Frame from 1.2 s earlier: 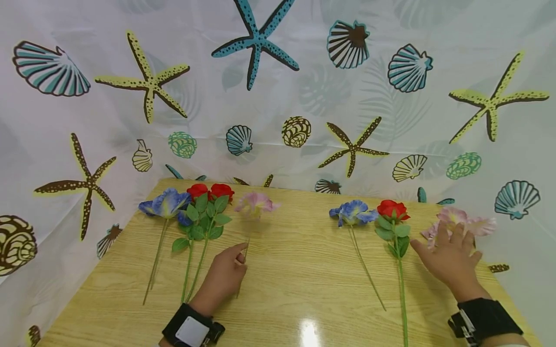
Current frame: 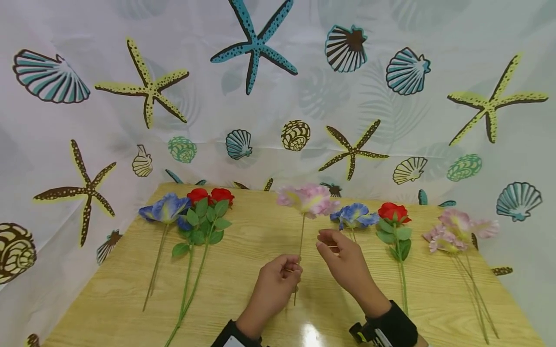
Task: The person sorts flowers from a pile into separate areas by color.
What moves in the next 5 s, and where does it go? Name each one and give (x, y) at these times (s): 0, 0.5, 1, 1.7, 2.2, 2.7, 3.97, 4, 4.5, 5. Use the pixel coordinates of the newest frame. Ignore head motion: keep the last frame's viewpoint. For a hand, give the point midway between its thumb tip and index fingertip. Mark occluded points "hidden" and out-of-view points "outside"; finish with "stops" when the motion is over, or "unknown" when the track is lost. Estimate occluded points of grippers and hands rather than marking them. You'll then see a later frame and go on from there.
pink iris flower: (306, 207) (320, 211) (330, 210) (370, 218) (439, 210) (481, 207) (478, 227) stops
red rose with leafy stem: (214, 224) (214, 224) (214, 224) (214, 224) (214, 224) (214, 224) (213, 225) (213, 225) (219, 225) (234, 227)
left hand: (302, 260) (313, 270) (312, 271) (275, 260) (239, 256) (211, 268) (209, 273) (208, 273) (209, 268) (223, 267)
right hand: (317, 234) (312, 238) (323, 236) (361, 239) (419, 231) (471, 230) (467, 238) (466, 238) (441, 233) (415, 228)

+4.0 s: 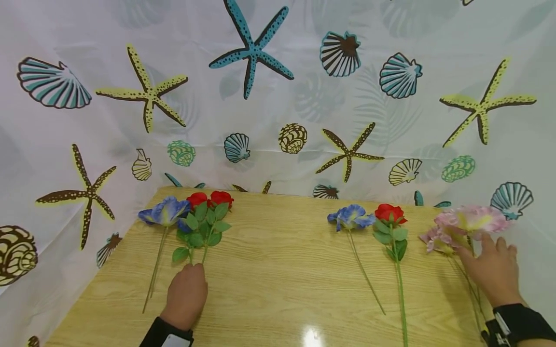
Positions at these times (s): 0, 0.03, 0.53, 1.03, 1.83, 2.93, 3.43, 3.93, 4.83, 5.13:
red rose with leafy stem: (212, 227) (212, 226) (217, 227) (233, 229) (260, 223) (298, 223) (302, 222) (317, 221) (342, 222) (367, 220)
left hand: (208, 275) (207, 274) (208, 270) (222, 269) (255, 269) (289, 273) (296, 277) (281, 262) (252, 234) (231, 226)
right hand: (461, 238) (461, 238) (436, 233) (410, 228) (377, 223) (295, 245) (299, 244) (311, 242) (338, 243) (363, 241)

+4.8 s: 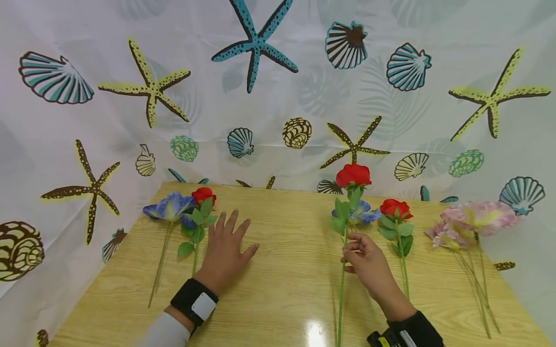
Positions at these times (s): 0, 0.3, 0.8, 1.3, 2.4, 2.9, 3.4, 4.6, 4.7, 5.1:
red rose with leafy stem: (347, 218) (373, 216) (411, 217) (406, 225) (422, 235) stops
red rose with leafy stem: (199, 225) (199, 225) (199, 225) (198, 219) (211, 218) (224, 214) (230, 210) (273, 199) (275, 197) (285, 201)
left hand: (256, 230) (235, 222) (212, 234) (201, 253) (212, 245) (228, 238) (235, 232) (279, 219) (280, 219) (289, 223)
right hand: (343, 239) (369, 237) (408, 238) (406, 244) (433, 232) (462, 228) (460, 238) (304, 249) (295, 253) (289, 264)

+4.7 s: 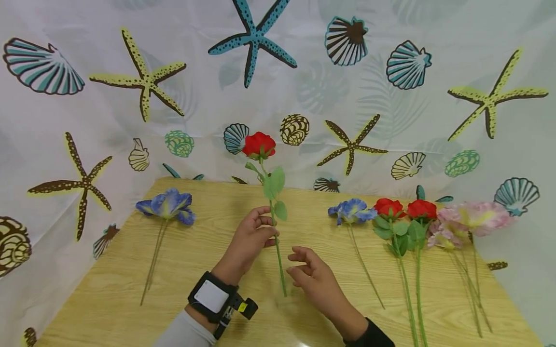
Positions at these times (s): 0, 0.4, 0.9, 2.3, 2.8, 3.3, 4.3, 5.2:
red rose with leafy stem: (272, 196) (282, 199) (291, 206) (402, 211) (428, 226) (412, 235) stops
blue iris flower: (171, 207) (171, 207) (171, 207) (171, 207) (174, 208) (166, 205) (201, 202) (253, 208)
left hand: (277, 217) (286, 222) (270, 220) (172, 234) (171, 239) (173, 230) (212, 227) (259, 239)
right hand: (292, 251) (285, 262) (295, 269) (401, 271) (430, 290) (419, 298) (414, 260) (342, 231)

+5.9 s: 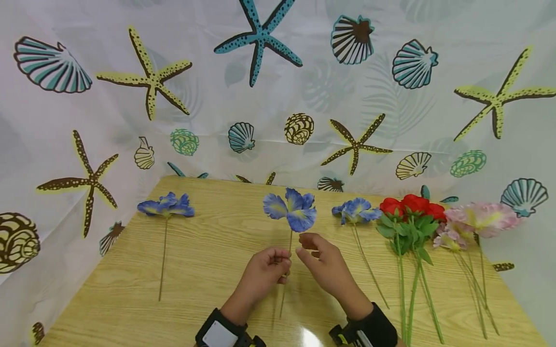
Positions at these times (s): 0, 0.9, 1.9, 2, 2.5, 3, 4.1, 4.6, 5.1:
blue iris flower: (291, 214) (303, 219) (360, 198) (369, 193) (367, 202) (371, 208) stops
blue iris flower: (167, 209) (167, 209) (167, 209) (167, 209) (167, 209) (166, 209) (219, 192) (247, 181) (272, 187)
left hand: (292, 254) (293, 260) (222, 244) (211, 244) (186, 242) (175, 245) (209, 241) (242, 243) (266, 249)
right hand: (297, 239) (302, 242) (357, 219) (364, 216) (371, 220) (368, 226) (401, 222) (392, 223) (367, 221)

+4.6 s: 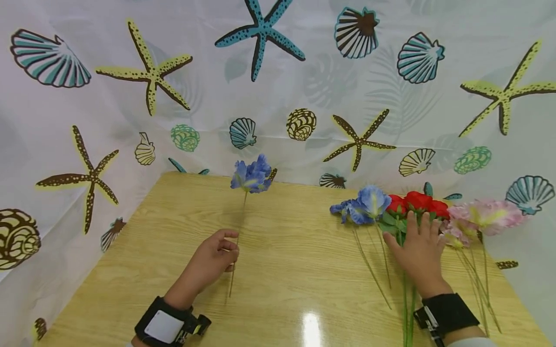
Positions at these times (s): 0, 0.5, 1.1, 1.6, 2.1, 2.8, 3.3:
blue iris flower: (250, 180) (271, 184) (302, 198) (309, 199) (313, 204) (327, 204) (358, 202)
left hand: (244, 240) (268, 246) (298, 263) (305, 271) (304, 264) (265, 227) (251, 225)
right hand: (395, 220) (369, 219) (319, 223) (306, 229) (311, 232) (325, 232) (351, 222)

